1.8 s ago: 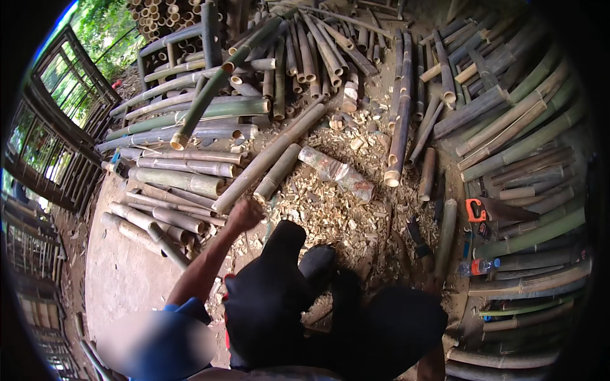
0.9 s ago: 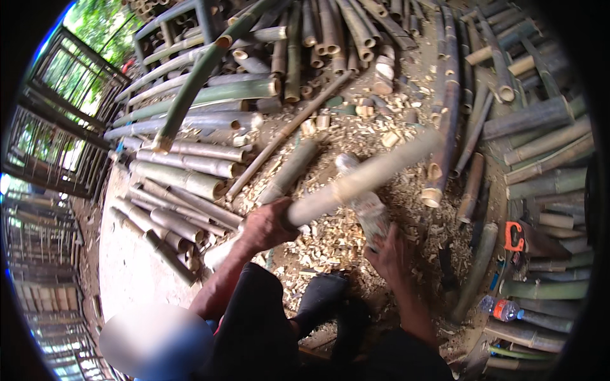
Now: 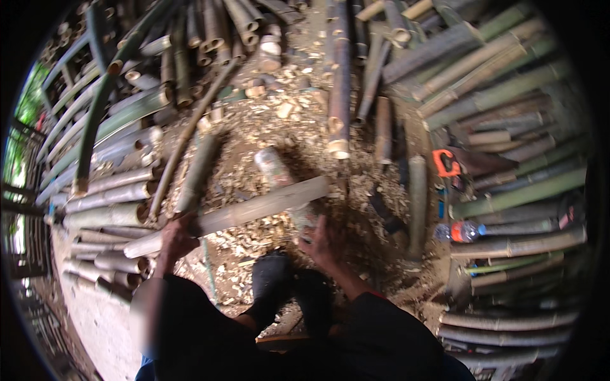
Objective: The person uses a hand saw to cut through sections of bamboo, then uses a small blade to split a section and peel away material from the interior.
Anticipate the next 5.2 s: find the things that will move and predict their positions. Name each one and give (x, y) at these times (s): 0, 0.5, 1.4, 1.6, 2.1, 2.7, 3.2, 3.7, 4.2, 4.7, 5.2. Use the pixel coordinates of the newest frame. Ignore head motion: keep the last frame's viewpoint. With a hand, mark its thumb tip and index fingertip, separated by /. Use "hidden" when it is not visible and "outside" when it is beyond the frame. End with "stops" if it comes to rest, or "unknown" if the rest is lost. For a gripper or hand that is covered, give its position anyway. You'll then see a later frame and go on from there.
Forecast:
tan bamboo pole: (229, 216) (233, 205) (234, 209) (232, 210) (232, 202) (226, 210) (216, 211) (223, 211) (231, 210) stops
hand saw with orange handle: (469, 163) (469, 163) (474, 166) (464, 170) (466, 181) (461, 176) (432, 200) (381, 241) (374, 233) (350, 237) (334, 202)
left hand: (195, 239)/(196, 215) (192, 239)/(189, 202) (191, 238)/(182, 212) (193, 237)/(182, 212) (210, 229)/(200, 200) (230, 226)/(220, 201) (308, 202)/(301, 168) (313, 188)/(296, 169) (230, 191)/(221, 181) (311, 169)/(296, 172) (314, 179)/(297, 173)
right hand: (301, 239)/(316, 218) (295, 229)/(311, 208) (449, 175)/(450, 179) (449, 171)/(448, 173) (449, 207)/(450, 204) (470, 236)/(473, 225) (449, 294)/(443, 286) (401, 308)/(408, 275) (400, 312)/(400, 281) (377, 295)/(376, 271) (349, 240)/(351, 223)

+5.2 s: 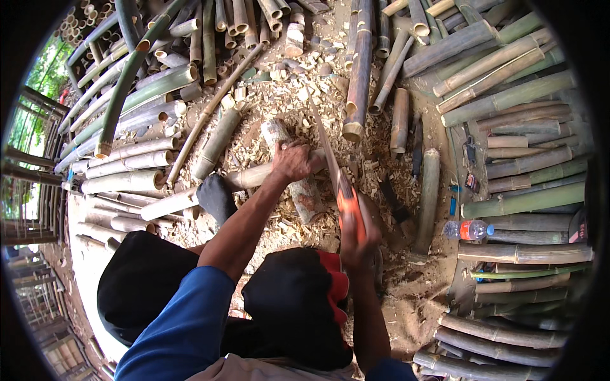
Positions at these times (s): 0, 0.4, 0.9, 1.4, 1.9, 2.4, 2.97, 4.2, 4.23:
tan bamboo pole: (238, 180) (234, 181) (236, 181) (236, 180) (234, 182) (232, 179) (233, 170) (195, 169) (206, 163)
hand saw with orange handle: (336, 176) (341, 221) (343, 214) (340, 196) (338, 193) (384, 240) (350, 309) stops
left hand: (324, 159)/(309, 154) (316, 179)/(304, 161) (318, 174)/(304, 157) (317, 174)/(306, 158) (314, 169)/(307, 156) (310, 144)/(293, 125) (224, 163)/(234, 167) (210, 164)/(208, 160) (205, 159)/(203, 154)
right hand: (349, 216)/(354, 201) (357, 267)/(358, 249) (357, 255)/(356, 243) (355, 241)/(356, 227) (351, 241)/(354, 223) (364, 289)/(383, 271) (234, 333)/(233, 317) (325, 356)/(320, 346) (372, 344)/(369, 335)

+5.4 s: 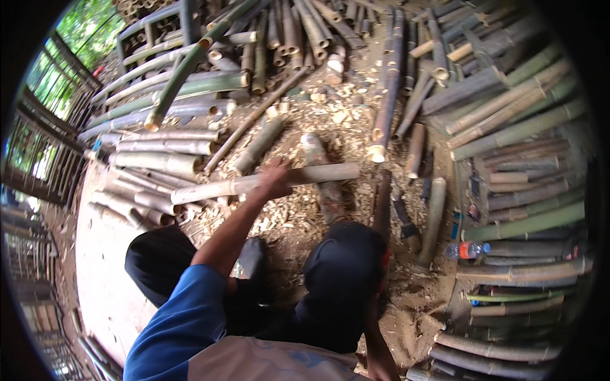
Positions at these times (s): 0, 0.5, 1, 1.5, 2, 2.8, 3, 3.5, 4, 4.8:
tan bamboo pole: (262, 182) (259, 181) (280, 176) (273, 176) (271, 175) (272, 176) (279, 175) (273, 176) (280, 180) (246, 185)
hand saw with orange handle: (381, 229) (415, 227) (370, 212) (357, 218) (357, 219) (357, 230) (359, 204) (349, 189) (384, 281) (375, 233)
left hand: (288, 190)/(290, 164) (337, 183)/(329, 171) (344, 184)/(335, 174) (341, 170)/(328, 169) (337, 190)/(330, 170) (334, 189)/(327, 173) (338, 189)/(331, 172) (338, 184)/(328, 173) (323, 170)/(320, 143) (213, 205)/(208, 181)
right hand: (357, 289)/(364, 279) (400, 292)/(404, 284) (387, 260)/(391, 246) (374, 263)/(376, 250) (363, 248)/(368, 236) (370, 256)/(372, 242) (371, 245)/(373, 233) (361, 222)/(367, 210) (376, 326)/(395, 306) (382, 309)/(393, 292)

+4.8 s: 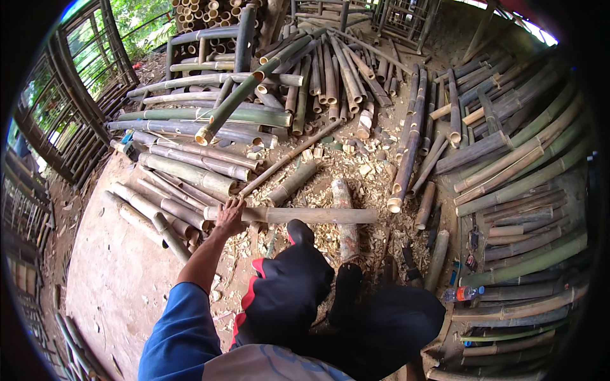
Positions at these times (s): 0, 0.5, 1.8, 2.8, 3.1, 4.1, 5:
tan bamboo pole: (289, 215) (278, 170) (288, 162) stops
pale gray-beige bamboo pole: (429, 159) (429, 159) (436, 164) (342, 174) (337, 205) (304, 202) (295, 213)
left hand: (244, 229)/(244, 205) (236, 205)/(231, 195) (299, 214)/(293, 205) (337, 194)/(327, 179) (288, 223)/(289, 202) (248, 216)/(251, 196) (287, 215)/(288, 191)
right hand: (386, 344)/(398, 329) (398, 271)/(403, 264) (426, 196)/(429, 205) (355, 252)/(366, 246) (393, 213)/(389, 210) (376, 207)/(369, 203) (367, 367)/(375, 362)

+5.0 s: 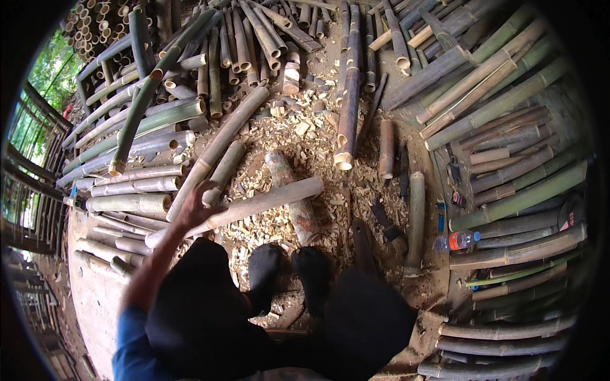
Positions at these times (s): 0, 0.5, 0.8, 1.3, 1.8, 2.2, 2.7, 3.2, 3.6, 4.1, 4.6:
hand saw with orange handle: (364, 255) (391, 288) (409, 243) (415, 233) (415, 243) (405, 255) (362, 236) (353, 232) (342, 203) (342, 195) (339, 197)
pale gray-beige bamboo pole: (238, 211) (242, 211) (243, 213) (215, 191) (201, 202) (246, 201) (249, 210) (254, 207) stops
left hand: (234, 212)/(227, 186) (319, 201)/(311, 176) (312, 201)/(304, 179) (280, 169)/(260, 133) (270, 180)/(247, 137) (316, 188)/(311, 160) (320, 201)/(312, 180) (323, 186)/(310, 180) (327, 192)/(311, 188) (325, 204)/(312, 189) (322, 201)/(315, 190)
right hand: (373, 344)/(381, 337) (399, 350)/(400, 352) (409, 326)/(414, 315) (418, 304)/(429, 288) (416, 317)/(427, 301) (410, 323)/(407, 320) (380, 289)/(389, 272) (375, 283)/(378, 267) (360, 245)/(363, 232) (358, 232)/(359, 222) (357, 245)/(363, 231)

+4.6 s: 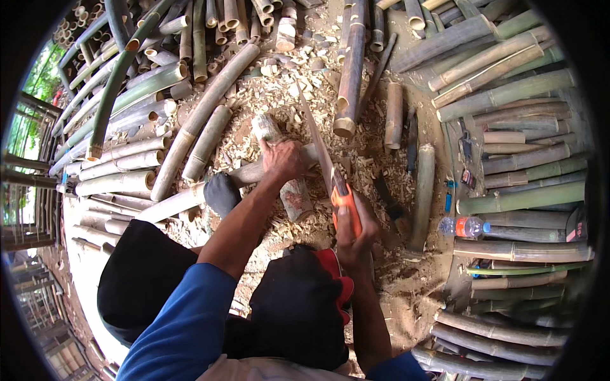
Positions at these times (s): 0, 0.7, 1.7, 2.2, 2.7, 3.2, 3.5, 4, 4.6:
hand saw with orange handle: (327, 167) (338, 223) (363, 260) (366, 282) (377, 277) (369, 265) (368, 263) (358, 234) (334, 213)
pale gray-beige bamboo pole: (234, 178) (230, 181) (238, 175) (222, 169) (239, 124) (220, 182) (223, 184) (224, 183) (228, 180)
left hand: (308, 170)/(299, 157) (307, 173)/(296, 158) (303, 157)/(281, 141) (225, 156)/(225, 161) (216, 154)/(207, 127) (213, 201)/(202, 176) (264, 182)/(247, 146) (308, 167)/(295, 149) (304, 147)/(293, 147)
right hand: (346, 230)/(353, 212) (346, 257)/(349, 243) (385, 319)/(386, 297) (383, 311)/(384, 295) (388, 306)/(386, 290) (397, 308)/(394, 295) (396, 310)/(394, 294) (387, 301)/(385, 278) (352, 268)/(357, 250)

